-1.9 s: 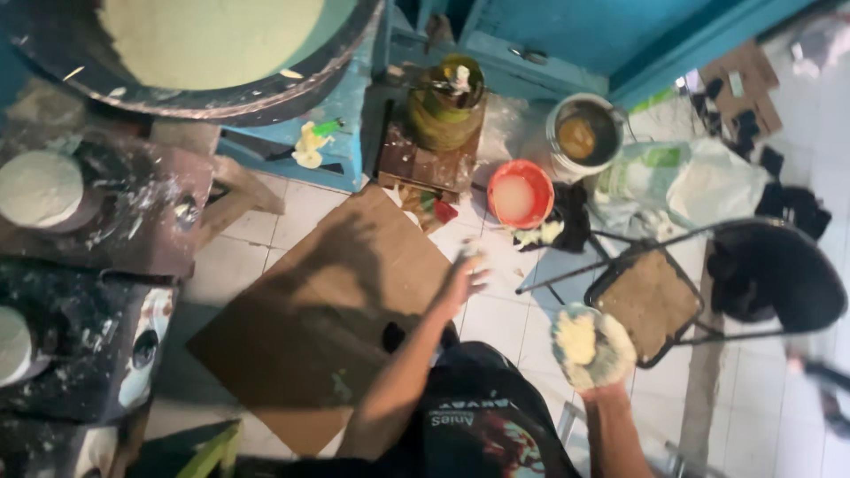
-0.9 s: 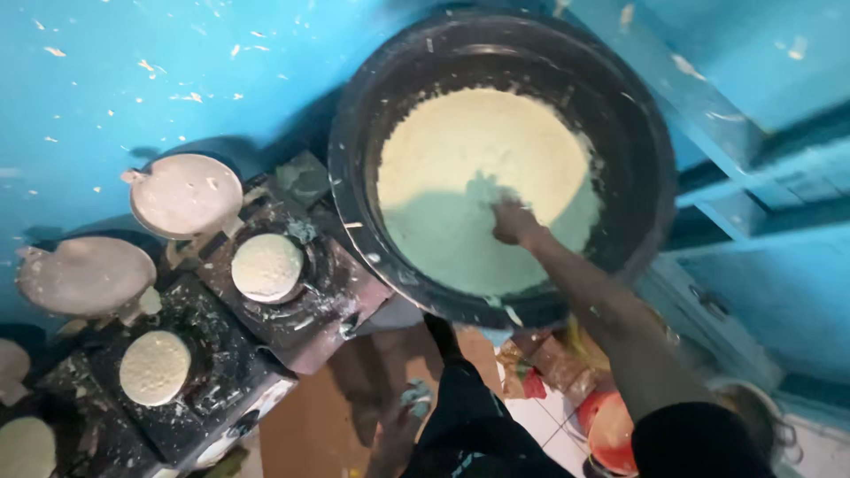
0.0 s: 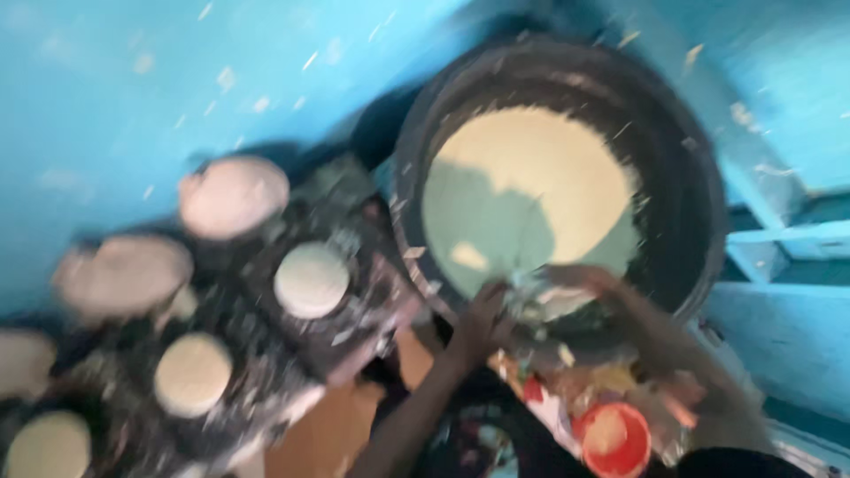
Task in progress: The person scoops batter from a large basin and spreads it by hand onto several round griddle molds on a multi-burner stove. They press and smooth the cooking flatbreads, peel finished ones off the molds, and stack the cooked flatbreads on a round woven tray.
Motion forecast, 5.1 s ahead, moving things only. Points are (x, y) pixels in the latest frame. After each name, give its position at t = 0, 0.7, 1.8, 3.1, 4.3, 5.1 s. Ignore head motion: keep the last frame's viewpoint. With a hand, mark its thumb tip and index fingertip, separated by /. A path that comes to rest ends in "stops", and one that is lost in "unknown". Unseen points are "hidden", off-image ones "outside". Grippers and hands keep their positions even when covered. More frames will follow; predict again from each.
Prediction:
lump of sticky dough: (551, 295) (658, 202) (556, 268) (555, 291) (548, 273) (508, 262)
bubbly round flatbread: (311, 279) (311, 279) (311, 279) (317, 283) (309, 282) (274, 262)
left hand: (511, 318)/(511, 291) (365, 267)/(335, 239) (251, 257)/(252, 248) (309, 277)/(281, 266) (325, 321)/(310, 290) (253, 306)/(256, 280)
right hand: (537, 302)/(527, 302) (680, 180)/(672, 174) (567, 235)/(542, 251) (602, 276)/(570, 267) (557, 258)/(532, 246) (525, 252)/(507, 236)

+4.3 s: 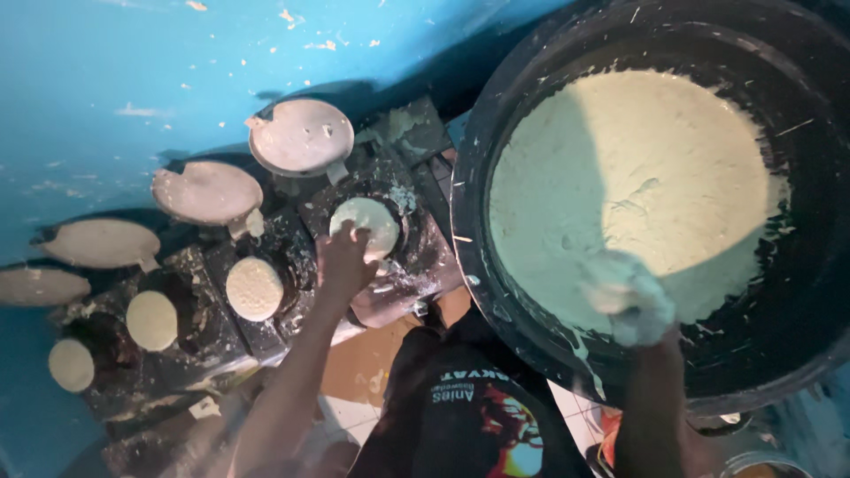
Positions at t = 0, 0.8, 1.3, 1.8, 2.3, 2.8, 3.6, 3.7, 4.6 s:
lump of sticky dough: (619, 289) (572, 269) (365, 218) (372, 222) (368, 226) (407, 170) (409, 246) (408, 285) (184, 304)
bubbly round flatbread: (364, 228) (336, 201) (249, 285) (261, 283) (262, 281) (257, 282) (257, 283) (254, 284) (236, 282)
thin round flatbread: (151, 320) (151, 320) (151, 320) (151, 320) (151, 320) (151, 320) (151, 320) (151, 320) (1, 346)
left hand: (374, 268)/(365, 235) (312, 239)/(318, 214) (261, 303)/(254, 283) (280, 312)/(271, 293) (297, 304)/(277, 291) (293, 296)/(274, 283) (298, 290)/(267, 276) (280, 297)/(255, 280) (2, 363)/outside
right hand: (637, 277)/(611, 252) (595, 266)/(581, 236) (360, 230)/(350, 210) (366, 249)/(356, 231) (350, 242)/(348, 221) (408, 167)/(406, 144) (412, 230)/(403, 232) (402, 249)/(405, 240) (181, 305)/(172, 299)

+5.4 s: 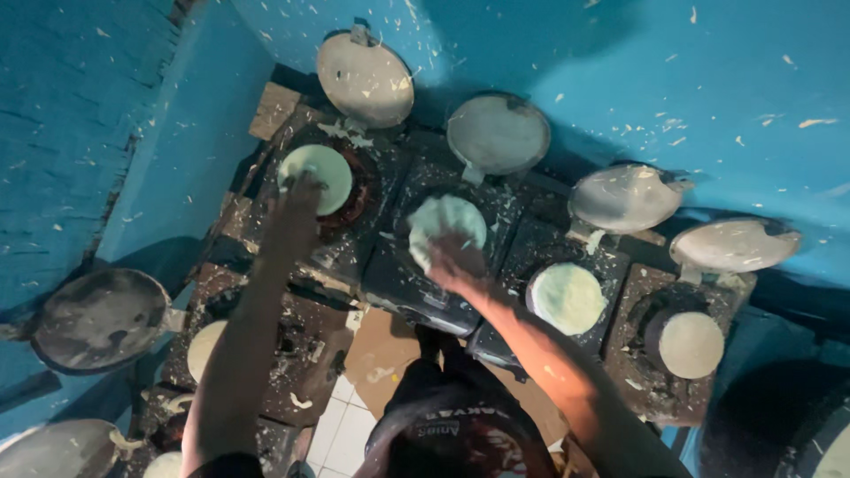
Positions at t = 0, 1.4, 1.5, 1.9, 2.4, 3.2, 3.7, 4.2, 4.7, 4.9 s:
lump of sticky dough: (445, 228) (490, 213) (452, 209) (320, 148) (342, 150) (386, 75) (373, 156) (262, 307) (236, 333) (233, 322)
thin round flatbread: (316, 179) (218, 172) (173, 233) (223, 350) (224, 349) (223, 349) (221, 348) outside outside (177, 473)
left hand: (321, 220)/(322, 184) (233, 205)/(228, 189) (185, 250)/(179, 233) (237, 384)/(232, 362) (262, 383)/(241, 362) (243, 394)/(233, 361) (221, 375)/(216, 356) outside outside outside/(203, 471)
right hand: (421, 248)/(416, 225) (487, 194)/(471, 184) (453, 184)/(443, 176) (309, 176)/(331, 175) (339, 174)/(345, 156) (381, 93)/(389, 75) (374, 128)/(363, 119) (259, 309)/(241, 296) (250, 354)/(222, 333) (224, 322)/(198, 297)

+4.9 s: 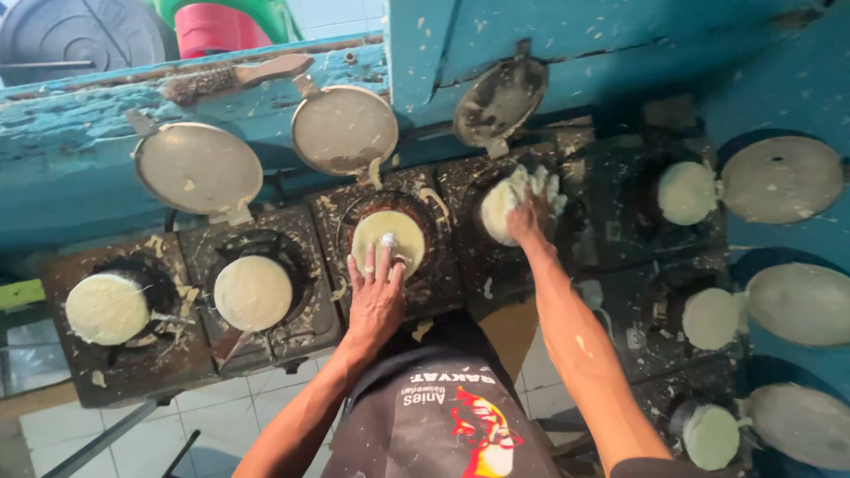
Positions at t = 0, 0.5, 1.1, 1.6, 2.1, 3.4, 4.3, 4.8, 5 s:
lump of sticky dough: (515, 203) (533, 200) (517, 204) (567, 194) (477, 232) (378, 226) (483, 271) (385, 297) (311, 282)
thin round flatbread: (388, 244) (385, 241) (380, 240) (378, 241) (262, 222) (256, 283) (257, 285) (143, 280) (60, 271)
left hand: (397, 290)/(398, 263) (398, 285)/(393, 260) (421, 255)/(397, 239) (423, 258)/(394, 241) (270, 258)/(254, 243) (284, 320)/(270, 302) (298, 328)/(269, 301) (122, 295)/(98, 292) (81, 319)/(66, 295)
right hand: (510, 195)/(524, 164) (521, 202)/(535, 175) (544, 195)/(549, 171) (595, 172)/(582, 157) (477, 218)/(461, 214) (377, 235)/(360, 214) (506, 248)/(496, 237) (396, 267)/(373, 266) (309, 296)/(294, 289)

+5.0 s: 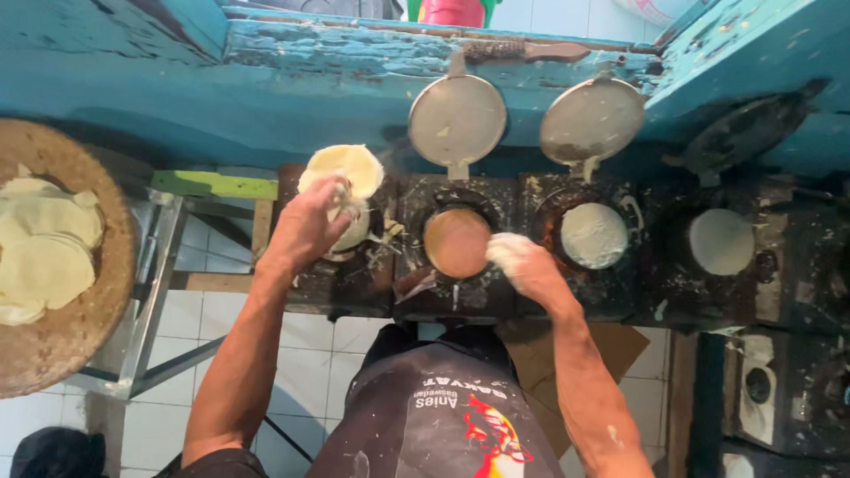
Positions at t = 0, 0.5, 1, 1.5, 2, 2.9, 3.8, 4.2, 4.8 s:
lump of sticky dough: (510, 252) (460, 240) (480, 237) (464, 227) (519, 245) (680, 454) (698, 365) (408, 231) (359, 192)
thin round flatbread: (341, 174) (337, 209) (337, 213) (338, 211) (339, 213) (729, 225) (725, 236) stops
left hand: (349, 218)/(343, 195) (358, 239)/(345, 220) (363, 260)/(350, 233) (363, 258)/(350, 228) (358, 254)/(353, 229) (697, 248)/(719, 229) (570, 337)/(577, 315) (281, 261)/(297, 244) (266, 275)/(288, 258)
right hand: (503, 265)/(491, 255) (447, 251)/(450, 225) (451, 245)/(462, 221) (442, 241)/(452, 215) (560, 231)/(518, 216) (720, 455)/(695, 429) (718, 361)/(694, 342) (414, 234)/(398, 225) (347, 224)/(342, 196)

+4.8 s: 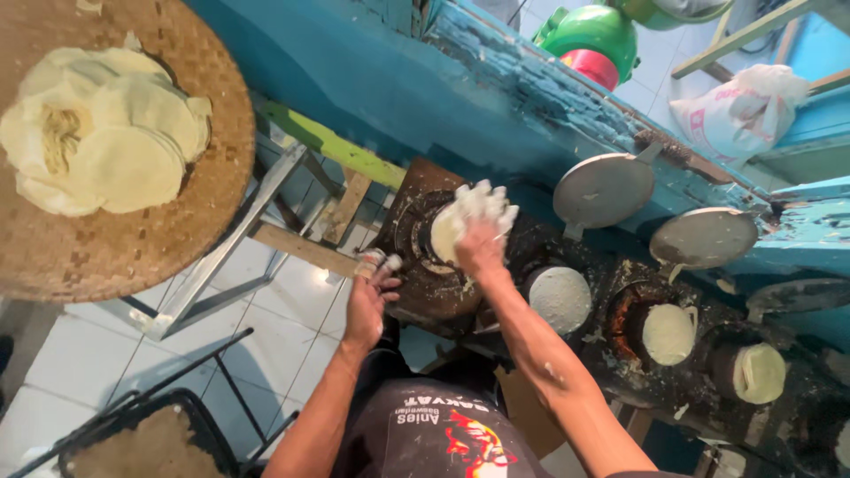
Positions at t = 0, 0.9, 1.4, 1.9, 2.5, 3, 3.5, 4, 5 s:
lump of sticky dough: (475, 216) (464, 230) (550, 248) (593, 433) outside hidden hidden hidden hidden
left hand: (363, 265)/(383, 253) (380, 281)/(399, 273) (374, 307)/(388, 298) (445, 390)/(454, 370) outside outside outside outside outside
right hand: (451, 242)/(455, 212) (479, 230)/(475, 210) (570, 226)/(546, 214) (626, 434)/(614, 401) outside outside outside outside outside

